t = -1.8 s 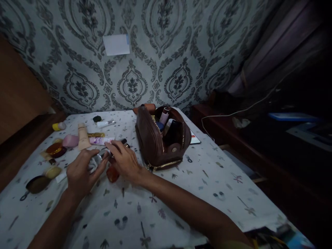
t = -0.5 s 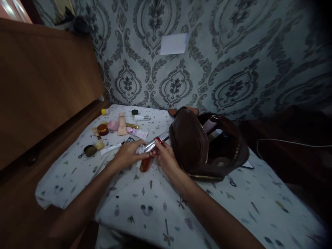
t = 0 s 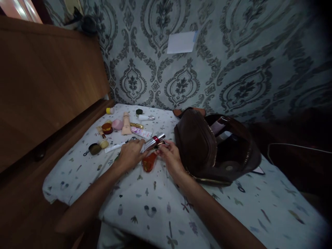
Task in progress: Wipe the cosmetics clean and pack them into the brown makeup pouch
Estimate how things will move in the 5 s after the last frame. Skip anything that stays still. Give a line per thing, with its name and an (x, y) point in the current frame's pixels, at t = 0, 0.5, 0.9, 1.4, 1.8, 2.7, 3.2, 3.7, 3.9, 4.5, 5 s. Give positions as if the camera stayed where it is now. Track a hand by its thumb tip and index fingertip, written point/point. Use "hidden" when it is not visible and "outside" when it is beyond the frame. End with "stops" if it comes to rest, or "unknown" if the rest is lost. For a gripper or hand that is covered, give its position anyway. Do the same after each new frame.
silver tube with red band: (154, 141) (143, 146) stops
small jar with dark green lid: (139, 112) (139, 112) (139, 112) (139, 112) (139, 112) (137, 111) (161, 144) (153, 153) (153, 151) stops
white cleaning wipe: (143, 148) hidden hidden hidden hidden hidden (156, 147) (149, 150) (146, 151) (145, 152) hidden
left hand: (147, 151)/(143, 145) (144, 145)/(142, 144) (126, 131)/(126, 127) (118, 119)/(119, 114) (135, 115)/(142, 109) (141, 115)/(140, 108) (164, 149)/(168, 139) (155, 139)/(156, 142) (153, 138)/(153, 143) (150, 138)/(153, 142) (121, 126)/(119, 121)
right hand: (159, 144)/(163, 140) (156, 149)/(155, 144) (157, 148)/(156, 145) (157, 148)/(156, 145) (158, 148)/(157, 145) (160, 149)/(158, 144) (167, 145)/(162, 136) (146, 158)/(150, 142) (148, 157)/(151, 142) (150, 153)/(153, 141) (148, 153)/(151, 143)

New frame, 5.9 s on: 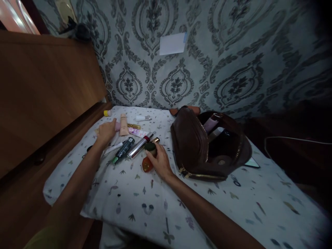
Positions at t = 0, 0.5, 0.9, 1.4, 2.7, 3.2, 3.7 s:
round pink jar: (117, 126) (127, 124) (149, 143) (152, 154) (149, 159) stops
white cleaning wipe: hidden (117, 138) (138, 148) (143, 163) (136, 160) (137, 161) (142, 168)
left hand: (114, 128)/(115, 121) (129, 129)/(127, 124) (150, 151)/(148, 136) (149, 143)/(156, 144) (149, 146)/(151, 147) (147, 145)/(150, 148) (145, 145)/(150, 148)
right hand: (147, 150)/(150, 142) (145, 151)/(146, 140) (148, 151)/(153, 134) (146, 163)/(152, 146) (140, 170)/(149, 148) (142, 167)/(150, 149) (142, 168)/(148, 150)

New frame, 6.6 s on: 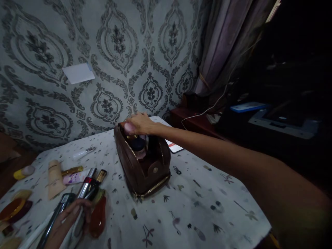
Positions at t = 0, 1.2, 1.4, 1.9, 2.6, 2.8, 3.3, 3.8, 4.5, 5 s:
white tube with silver cap: (83, 154) (83, 154) (83, 154) (83, 154) (83, 154) (83, 154) (83, 154) (83, 154) (84, 156) (88, 199)
white cleaning wipe: hidden (74, 234) (70, 238) (71, 238) (63, 236) (49, 237) hidden hidden hidden hidden
right hand: (129, 133)/(128, 125) (139, 120)/(137, 116) (140, 123)/(138, 119) (132, 133)/(133, 125) (125, 126)/(127, 121) (105, 140)/(105, 140) (82, 229)/(81, 235) (94, 208)/(98, 211) (96, 206)/(99, 214) (86, 197)/(94, 186)

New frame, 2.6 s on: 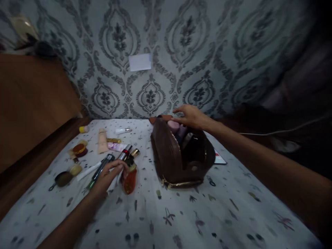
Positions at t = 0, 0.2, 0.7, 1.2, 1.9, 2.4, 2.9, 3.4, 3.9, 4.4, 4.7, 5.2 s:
white tube with silver cap: (123, 131) (123, 131) (123, 131) (123, 131) (122, 133) (128, 165) (132, 173) (136, 176) (132, 182) (128, 178) (126, 178) (128, 180)
white cleaning wipe: (115, 180) (108, 176) hidden hidden hidden hidden (103, 172) (127, 184) (120, 187) (118, 182) (113, 176) (119, 181)
left hand: (124, 164)/(126, 170) (117, 159)/(120, 164) (81, 143)/(83, 141) (110, 134)/(112, 131) (121, 134)/(119, 130) (122, 170)/(125, 163) (102, 158)/(107, 157) (133, 190)/(132, 171) (125, 189)/(126, 184) (127, 189)/(126, 173) (118, 175)/(123, 174) (124, 187)/(129, 175)
right hand: (170, 119)/(172, 114) (161, 124)/(159, 124) (125, 183)/(123, 186) (134, 173)/(133, 177) (135, 173)/(134, 180) (134, 163)/(135, 158) (136, 167)/(138, 172) (130, 175)/(134, 182) (126, 177)/(132, 185) (133, 169)/(135, 175) (128, 178)/(129, 174) (131, 171)/(135, 178)

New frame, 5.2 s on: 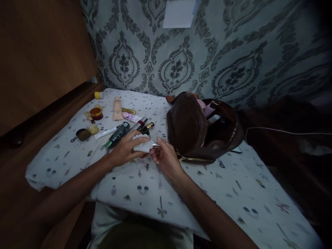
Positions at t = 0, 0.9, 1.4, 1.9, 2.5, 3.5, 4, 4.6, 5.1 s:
white tube with silver cap: (148, 145) (148, 143) (148, 145) (148, 141) (149, 139) (148, 138) (156, 135) (154, 138) (154, 132)
red jar with gold lid: (96, 113) (96, 113) (96, 113) (96, 113) (96, 113) (96, 113) (96, 112) (99, 110) (138, 123)
white cleaning wipe: (141, 144) (137, 141) (142, 143) (133, 132) (136, 134) (135, 131) hidden hidden (122, 135)
left hand: (145, 150)/(150, 141) (143, 143)/(148, 140) (145, 149)/(151, 140) (129, 126)/(138, 124) (138, 135)/(141, 123) (132, 131)/(140, 126) (103, 110)/(95, 108) (105, 110)/(100, 106) (137, 127)/(135, 116)
right hand: (156, 136)/(156, 145) (154, 138)/(154, 142) (155, 136)/(154, 143) (157, 136)/(156, 142) (154, 138)/(153, 138) (152, 138)/(151, 138) (157, 141)/(156, 134) (152, 146)/(151, 136) (152, 147)/(152, 135)

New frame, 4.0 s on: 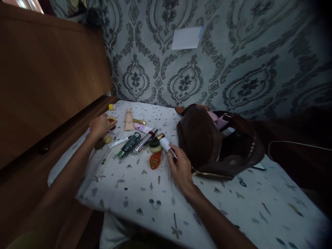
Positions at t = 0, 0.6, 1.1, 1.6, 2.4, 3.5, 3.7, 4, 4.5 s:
red jar with gold lid: (111, 123) (114, 121) (151, 135) (162, 155) stops
small round black-lidded jar: (100, 144) (100, 144) (100, 144) (100, 144) (113, 134) (119, 134) stops
small bottle with yellow cap: (112, 107) (112, 107) (112, 107) (112, 107) (112, 107) (115, 106) (112, 107) (115, 108) (122, 118)
white cleaning wipe: hidden hidden (136, 146) (148, 154) hidden hidden hidden hidden hidden
left hand: (117, 121)/(109, 119) (119, 121)/(115, 117) (151, 139)/(148, 128) (161, 159)/(159, 141) (118, 137)/(113, 133) (119, 107)/(116, 105) (116, 110)/(113, 106) (117, 111)/(116, 108) (126, 109)/(125, 106)
right hand: (169, 153)/(167, 145) (164, 158)/(163, 147) (164, 159)/(163, 147) (156, 163)/(160, 145) (156, 163)/(161, 146) (159, 162)/(163, 146) (157, 162)/(162, 146) (156, 162)/(161, 146) (156, 162)/(164, 144)

